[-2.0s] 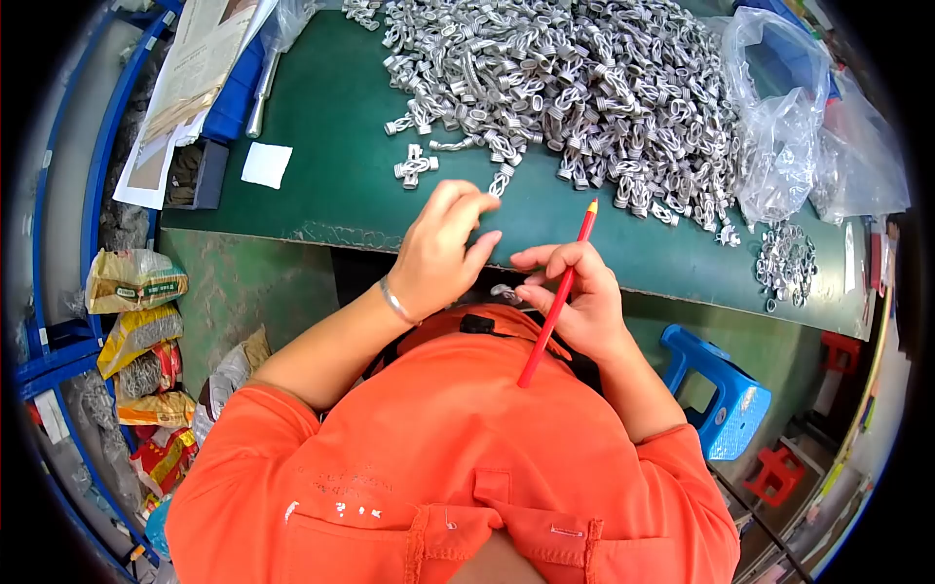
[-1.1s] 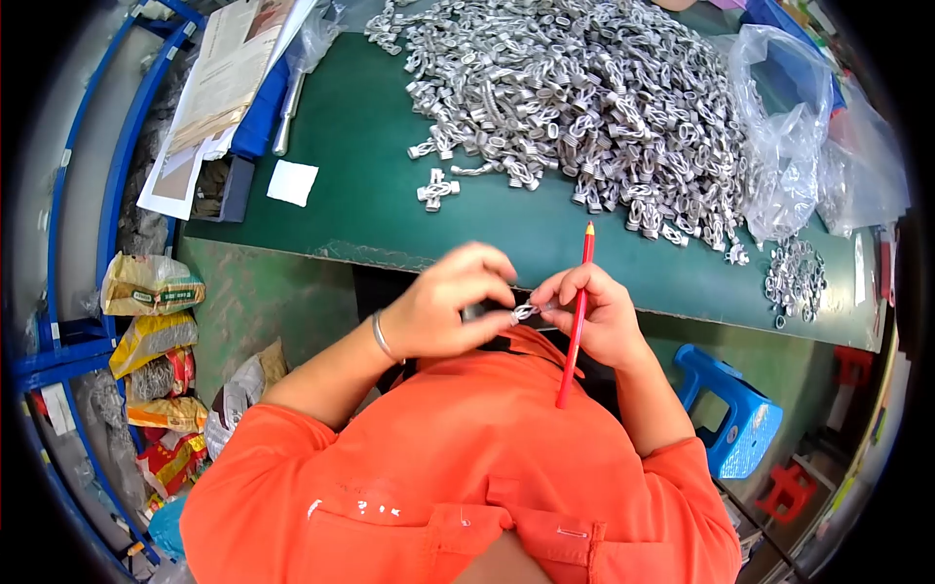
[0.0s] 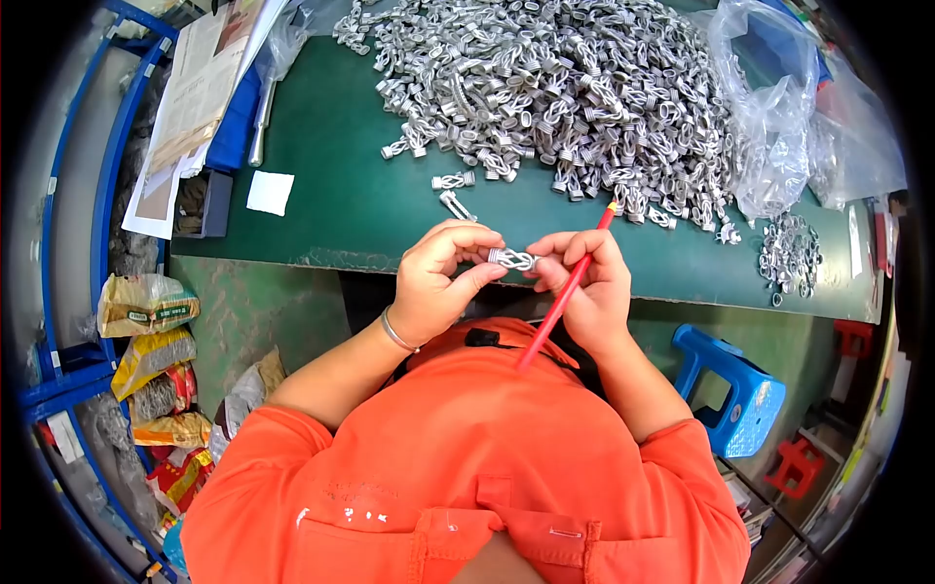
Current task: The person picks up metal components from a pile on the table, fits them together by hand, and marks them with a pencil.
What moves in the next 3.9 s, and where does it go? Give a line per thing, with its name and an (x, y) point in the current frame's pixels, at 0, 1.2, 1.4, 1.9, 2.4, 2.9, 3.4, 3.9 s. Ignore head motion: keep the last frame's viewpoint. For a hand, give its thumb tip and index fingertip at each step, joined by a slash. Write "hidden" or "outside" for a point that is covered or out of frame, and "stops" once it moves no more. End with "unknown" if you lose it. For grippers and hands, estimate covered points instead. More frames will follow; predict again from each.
red pencil: (567, 288) (550, 272) (557, 276) (572, 292) (614, 250) (763, 109) (548, 262) (573, 289)
curved silver metal link: (457, 207) (495, 231) (498, 249) (512, 250) (576, 218) hidden hidden hidden
silver openwork metal link: (453, 181) (453, 181) (453, 181) (453, 181) (453, 181) (457, 179) (494, 238) (515, 275)
left hand: (497, 268)/(496, 239) (460, 221)/(470, 211) (469, 238)/(479, 224) (488, 258)/(487, 237) (512, 260)/(504, 260) (460, 209)/(457, 178) (497, 242)/(492, 223) (507, 294)/(510, 264)
right hand: (541, 263)/(568, 258) (527, 252)/(551, 247) (532, 251)/(557, 244) (526, 273)/(577, 274) (570, 223)/(603, 233) (748, 62)/(765, 81) (521, 241)/(543, 233) (540, 271)/(559, 259)

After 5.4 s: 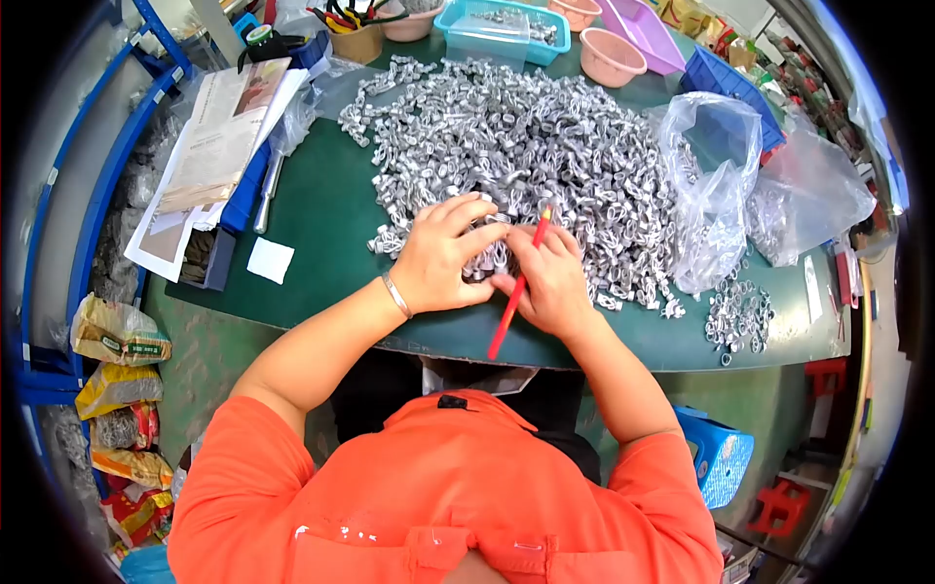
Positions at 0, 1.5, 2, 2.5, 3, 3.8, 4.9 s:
red pencil: (520, 283) (568, 365) (540, 379) (542, 388) (532, 348) (547, 386) (528, 371)
silver openwork metal link: hidden (534, 330) (504, 357) (498, 371) hidden hidden hidden
silver openwork metal link: hidden hidden hidden (508, 326) (511, 325) (500, 368) hidden
silver openwork metal link: hidden hidden hidden (485, 332) (485, 332) (485, 332) (492, 350)
left hand: (488, 275)/(504, 227) (460, 337)/(466, 333) (491, 366)/(492, 344) (479, 380)/(481, 361) (469, 382)/(471, 371) (484, 380)/(486, 360) (475, 358)/(476, 342)
right hand: (497, 277)/(511, 234) (544, 345)/(568, 341) (516, 362)/(535, 357) (504, 387)/(540, 369) (522, 336)/(534, 338) (509, 379)/(546, 373) (501, 355)/(524, 360)

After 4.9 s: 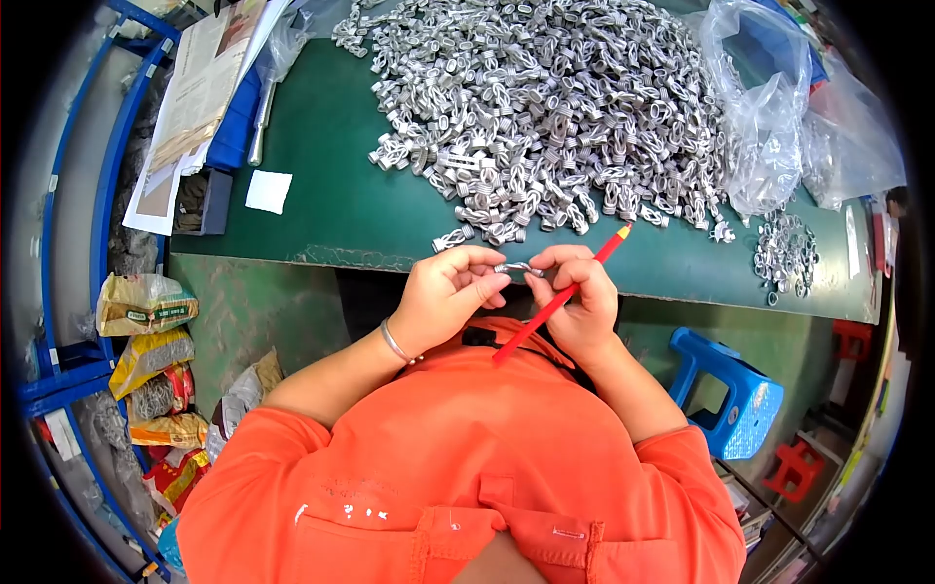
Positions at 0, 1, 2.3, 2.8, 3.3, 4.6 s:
silver openwork metal link: hidden hidden (532, 258) (521, 265) (524, 276) hidden
left hand: (499, 279)/(501, 259) (504, 304)/(505, 288) (498, 285)/(498, 254) (503, 278)/(501, 253) (502, 289)/(503, 267) (490, 301)/(494, 284)
right hand: (530, 275)/(558, 281) (534, 293)/(562, 279) (545, 260)/(572, 265) (551, 263)/(572, 260) (544, 279)/(571, 275) (542, 259)/(560, 265)

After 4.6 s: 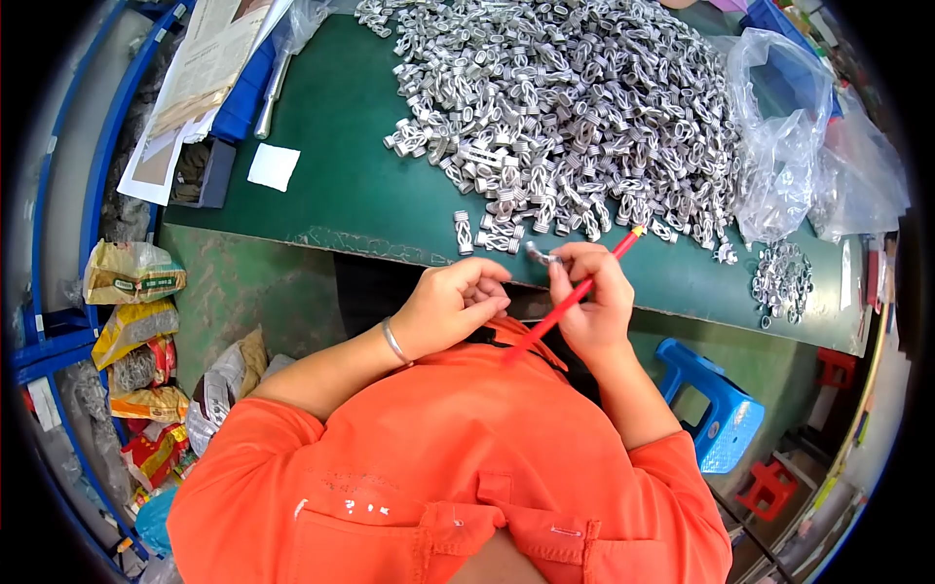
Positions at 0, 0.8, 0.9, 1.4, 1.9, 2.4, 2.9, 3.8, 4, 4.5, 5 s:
red pencil: (574, 296) (574, 322) (577, 322) (559, 325) (537, 272) (554, 305) (571, 324) (548, 260) (558, 258) (573, 297) (575, 309)
silver openwork metal link: (541, 255) (523, 292) (525, 291) (502, 301) hidden hidden hidden hidden hidden hidden hidden
silver openwork metal link: (497, 242) (497, 242) (497, 242) (497, 242) (502, 246) (519, 288) (524, 294) hidden hidden hidden hidden
silver openwork metal link: hidden hidden hidden hidden hidden (542, 229) (542, 229) (536, 229) (535, 237) (520, 277) (519, 283)
left hand: (498, 301)/(502, 284) (509, 301)/(512, 281) (508, 296)/(511, 277) (494, 310)/(486, 296) (485, 302)/(488, 289) (508, 304)/(509, 283) (501, 302)/(498, 286) (495, 302)/(507, 292) (492, 302)/(501, 283) (504, 287)/(507, 269) (506, 290)/(504, 270)
right hand: (556, 264)/(575, 272) (537, 306)/(573, 303) (540, 305)/(584, 298) (533, 306)/(562, 304) (525, 256)/(535, 263) (528, 293)/(555, 290) (536, 307)/(574, 305) (553, 247)/(549, 241) (555, 251)/(550, 244) (546, 263)/(564, 254) (531, 299)/(580, 292)

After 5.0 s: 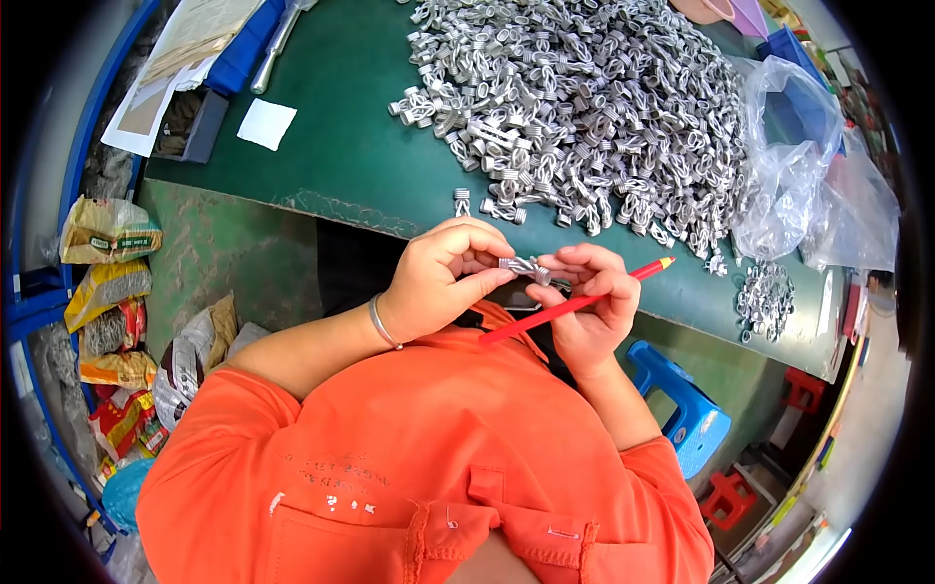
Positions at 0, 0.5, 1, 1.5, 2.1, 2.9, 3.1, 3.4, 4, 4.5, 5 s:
red pencil: (577, 302) (563, 276) (562, 282) (570, 297) (548, 231) (571, 288) (576, 295) (596, 292) (624, 215) (706, 10) (561, 254)
silver openwork metal link: (524, 270) (493, 276) hidden hidden hidden hidden hidden hidden hidden hidden hidden
silver openwork metal link: hidden hidden (511, 242) (525, 261) hidden hidden hidden hidden hidden hidden hidden
silver openwork metal link: (503, 210) (503, 210) (503, 210) (503, 210) (513, 194) (523, 253) (521, 254) (519, 256) (546, 173) hidden hidden
left hand: (506, 275)/(507, 255) (484, 287)/(489, 271) (489, 263)/(490, 231) (506, 279)/(510, 257) (482, 296)/(490, 278) (508, 258)/(515, 227) (502, 247)/(509, 227) (496, 238)/(494, 235) (464, 212)/(455, 188) (441, 214)/(435, 195) (468, 199)/(471, 188)
right hand: (531, 288)/(584, 285) (542, 241)/(565, 258) (536, 248)/(565, 260) (537, 272)/(573, 279) (540, 225)/(540, 217) (539, 262)/(566, 259) (544, 270)/(569, 264) (588, 240)/(584, 207) (562, 180)/(576, 177) outside (548, 228)/(545, 216)

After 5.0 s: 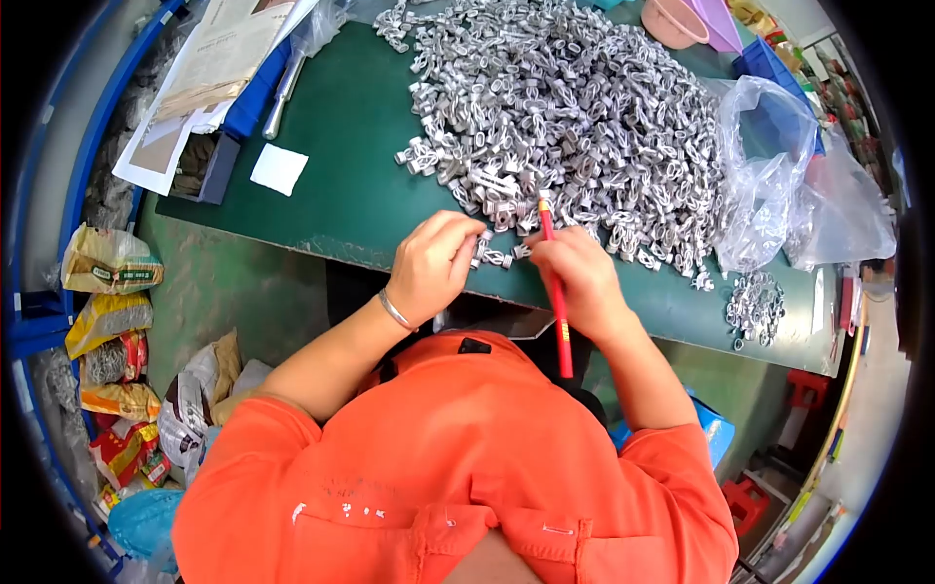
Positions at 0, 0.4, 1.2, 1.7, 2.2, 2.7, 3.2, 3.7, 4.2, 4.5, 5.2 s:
red pencil: (557, 286) (558, 288) (586, 323) (588, 331) (533, 283) (570, 313) (578, 325) (526, 286) (570, 315) (567, 317) (560, 245)
silver openwork metal link: (526, 250) (535, 262) (531, 298) (535, 306) hidden hidden hidden hidden hidden hidden hidden
silver openwork metal link: (495, 257) (495, 257) (495, 257) (495, 257) (517, 249) (528, 292) (521, 314) hidden hidden hidden hidden
silver openwork metal link: (481, 247) (481, 247) (481, 247) (481, 247) (481, 247) (481, 247) (481, 247) (504, 251) (524, 290) (527, 293) hidden
left hand: (472, 241)/(475, 231) (496, 265)/(496, 236) (521, 314)/(530, 292) (519, 310)/(523, 293) (501, 331)/(499, 321) (505, 296)/(510, 270) (493, 318)/(490, 307) (478, 313)/(479, 289) (494, 292)/(499, 273) (501, 303)/(506, 281) (499, 325)/(505, 306)
right hand: (545, 263)/(541, 254) (540, 267)/(546, 258) (546, 305)/(574, 289) (538, 317)/(577, 306) (528, 271)/(537, 266) (539, 294)/(560, 280) (542, 307)/(571, 298) (508, 261)/(526, 263) (542, 290)/(564, 285) (538, 295)/(562, 289) (550, 233)/(564, 222)

